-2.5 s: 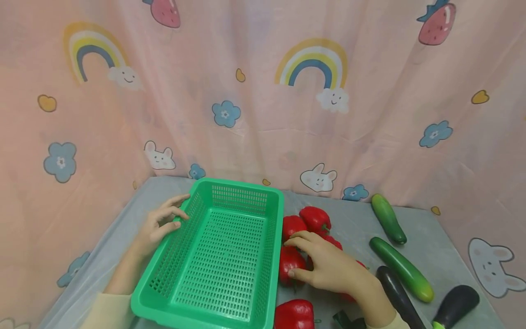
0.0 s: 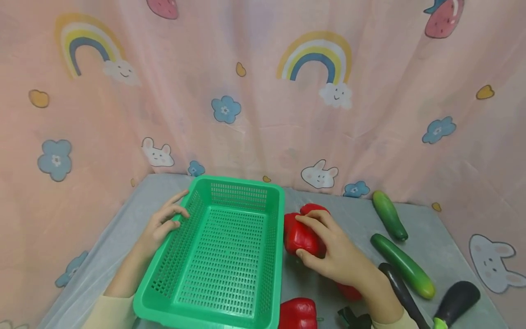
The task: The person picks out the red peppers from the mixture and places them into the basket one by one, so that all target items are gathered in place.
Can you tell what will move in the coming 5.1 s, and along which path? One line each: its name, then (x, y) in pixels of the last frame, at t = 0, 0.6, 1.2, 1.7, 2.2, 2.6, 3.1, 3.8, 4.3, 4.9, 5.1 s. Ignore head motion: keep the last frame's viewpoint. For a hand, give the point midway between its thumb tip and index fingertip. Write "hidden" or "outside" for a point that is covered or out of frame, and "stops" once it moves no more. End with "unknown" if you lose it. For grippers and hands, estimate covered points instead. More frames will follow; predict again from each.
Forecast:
red bell pepper: (303, 236) (301, 232) (286, 220) (271, 215) (266, 205) (261, 195) (251, 190) (235, 185) (226, 186) (219, 188) (217, 189)
right hand: (303, 237) (302, 232) (286, 219) (273, 215) (269, 204) (265, 193) (256, 184) (240, 179) (231, 180) (224, 183) (221, 185)

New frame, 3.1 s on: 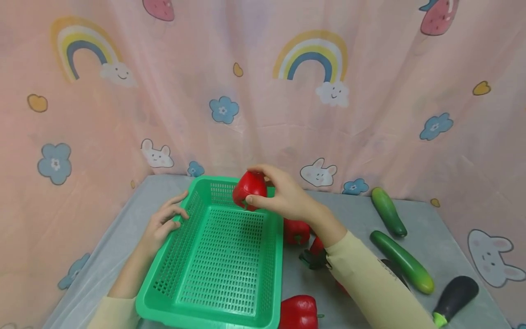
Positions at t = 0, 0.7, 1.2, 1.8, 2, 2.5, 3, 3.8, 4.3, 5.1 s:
red bell pepper: (250, 190) (234, 185) (226, 186) (219, 188) (216, 189) (218, 196) (217, 202) (215, 211) stops
right hand: (256, 184) (239, 179) (230, 180) (224, 183) (221, 186) (221, 192) (220, 199) (217, 210) stops

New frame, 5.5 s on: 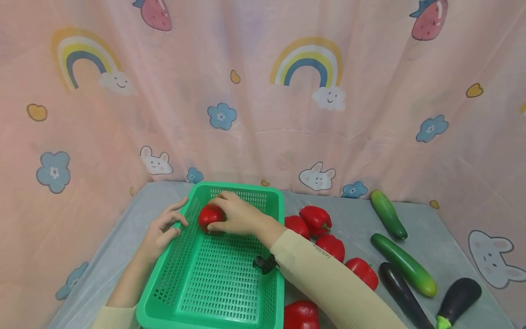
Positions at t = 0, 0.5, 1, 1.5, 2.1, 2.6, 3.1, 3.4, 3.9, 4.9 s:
right hand: (216, 216) (218, 211) (214, 200) (218, 204) (234, 202) (255, 198) (275, 198) (283, 200) (294, 202) (310, 198)

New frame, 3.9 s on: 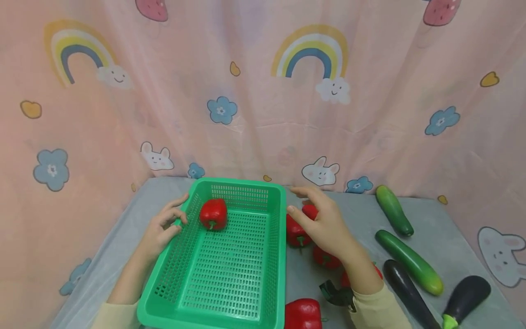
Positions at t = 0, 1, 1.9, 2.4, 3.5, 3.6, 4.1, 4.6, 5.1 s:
right hand: (297, 199) (313, 195) (319, 203) (321, 212) (320, 216) (319, 216) (320, 217) (322, 212) (324, 209)

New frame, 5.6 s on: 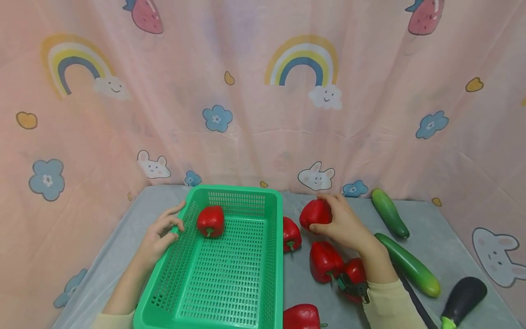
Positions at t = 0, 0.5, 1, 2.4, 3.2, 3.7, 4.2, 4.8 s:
red bell pepper: (316, 215) (314, 210) (308, 207) (279, 210) (254, 203) (239, 201) (230, 202) (230, 207)
right hand: (321, 211) (320, 206) (316, 202) (284, 206) (260, 202) (247, 198) (238, 199) (237, 202)

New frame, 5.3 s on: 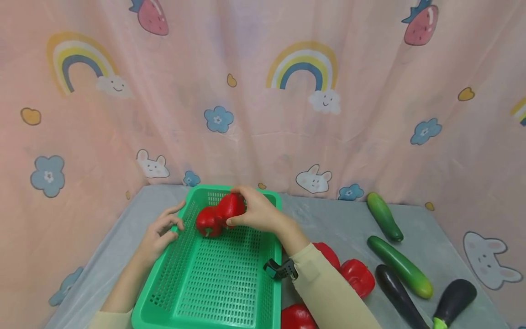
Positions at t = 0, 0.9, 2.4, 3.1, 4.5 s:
red bell pepper: (232, 209) (231, 214) (233, 220) stops
right hand: (237, 205) (241, 211) (246, 216) (245, 218) (243, 212)

